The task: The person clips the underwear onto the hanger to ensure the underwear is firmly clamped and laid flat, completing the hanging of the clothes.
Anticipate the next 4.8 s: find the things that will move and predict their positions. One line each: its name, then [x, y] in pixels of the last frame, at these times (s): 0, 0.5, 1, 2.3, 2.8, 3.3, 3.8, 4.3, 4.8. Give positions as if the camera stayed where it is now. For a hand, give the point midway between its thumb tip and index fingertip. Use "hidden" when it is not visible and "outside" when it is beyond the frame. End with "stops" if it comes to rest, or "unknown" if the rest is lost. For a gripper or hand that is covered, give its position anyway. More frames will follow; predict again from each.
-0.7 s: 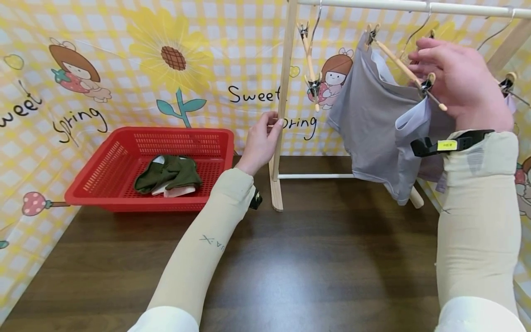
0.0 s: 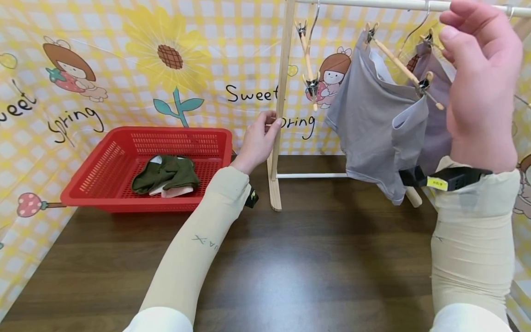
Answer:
green underwear with white waistband: [166, 174] [166, 174] [166, 174] [166, 174] [181, 174] [184, 172] [188, 159] [205, 145] [240, 141]
left hand: [271, 118] [263, 110] [226, 115] [183, 133] [179, 158] [173, 159] [169, 137] [185, 118] [214, 117]
right hand: [435, 24] [436, 50] [371, 96] [198, 195] [200, 200] [200, 200] [200, 197] [215, 163] [247, 149]

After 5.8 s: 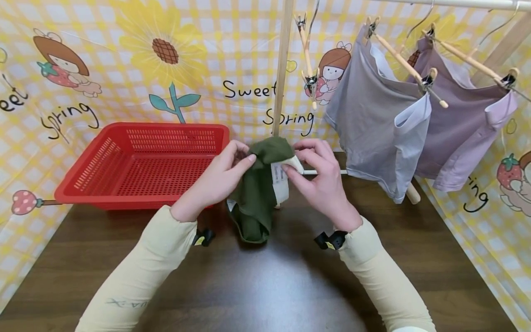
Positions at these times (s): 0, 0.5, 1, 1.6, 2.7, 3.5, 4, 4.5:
green underwear with white waistband: [259, 184] [295, 204] [293, 203] [270, 205] [277, 242] [282, 245] [278, 248] [278, 249]
left hand: [245, 156] [270, 168] [272, 178] [243, 159] [253, 182] [259, 280] [243, 249] [237, 251]
right hand: [278, 165] [298, 154] [314, 155] [318, 171] [297, 184] [294, 230] [283, 247] [282, 261]

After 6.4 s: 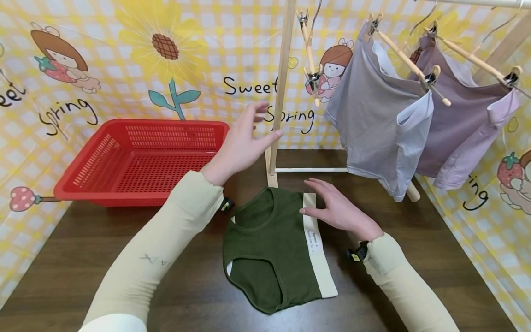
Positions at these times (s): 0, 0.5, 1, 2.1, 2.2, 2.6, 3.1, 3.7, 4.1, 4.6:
wooden clip hanger: [309, 55] [309, 55] [309, 55] [309, 55] [309, 55] [302, 55] [297, 54] [308, 46] [312, 59] [314, 99]
left hand: [266, 118] [269, 92] [270, 102] stops
right hand: [294, 194] [293, 191] [294, 165] [313, 37] [307, 37] [294, 43] [293, 44] [302, 34] [304, 51] [305, 92]

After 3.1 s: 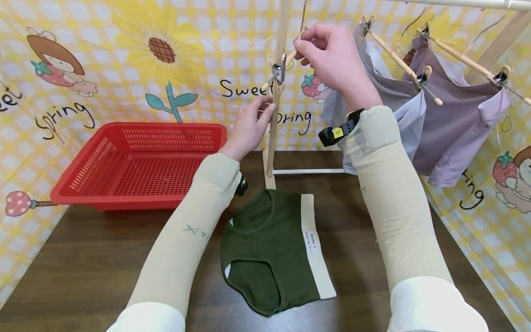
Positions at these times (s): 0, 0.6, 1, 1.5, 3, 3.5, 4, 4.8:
wooden clip hanger: [292, 55] [302, 47] [306, 60] [309, 100] [315, 179] [315, 207] [310, 231] [309, 232]
left hand: [266, 103] [266, 103] [266, 103] [266, 103] [264, 138] [280, 203] [270, 235] unknown
right hand: [288, 46] [297, 36] [298, 53] [300, 92] [306, 173] [306, 197] [299, 218] [316, 218]

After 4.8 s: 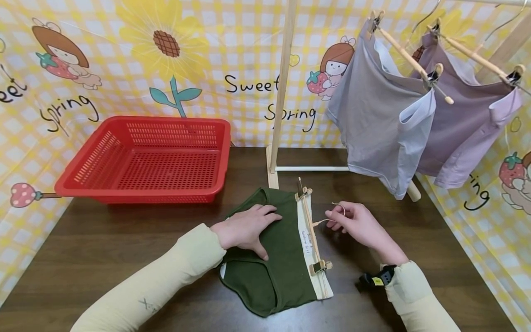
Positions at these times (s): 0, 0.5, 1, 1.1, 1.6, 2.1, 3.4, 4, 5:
green underwear with white waistband: [278, 251] [278, 251] [278, 251] [278, 251] [278, 251] [277, 251] [277, 250] [277, 247] [277, 239]
wooden clip hanger: [312, 231] [316, 234] [317, 234] [317, 234] [317, 234] [317, 235] [324, 232] [323, 232] [321, 228]
right hand: [319, 216] [334, 224] [334, 222] [332, 217] [312, 195] [304, 194] [310, 189] [311, 189] [305, 184]

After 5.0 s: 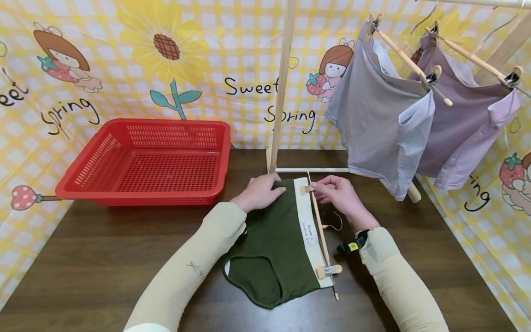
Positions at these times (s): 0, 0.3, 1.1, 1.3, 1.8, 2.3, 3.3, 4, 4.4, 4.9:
green underwear with white waistband: [277, 241] [274, 233] [273, 231] [273, 231] [273, 231] [273, 231] [271, 226] stops
wooden clip hanger: [321, 230] [319, 224] [316, 223] [316, 223] [316, 223] [317, 224] [322, 219] stops
left hand: [275, 185] [266, 175] [283, 194] [288, 206] [290, 253] [297, 278] [308, 262] [302, 265] [308, 262] [308, 258]
right hand: [305, 186] [304, 181] [309, 186] [311, 193] [321, 235] [322, 254] [333, 251] [328, 245] [323, 246] [313, 224]

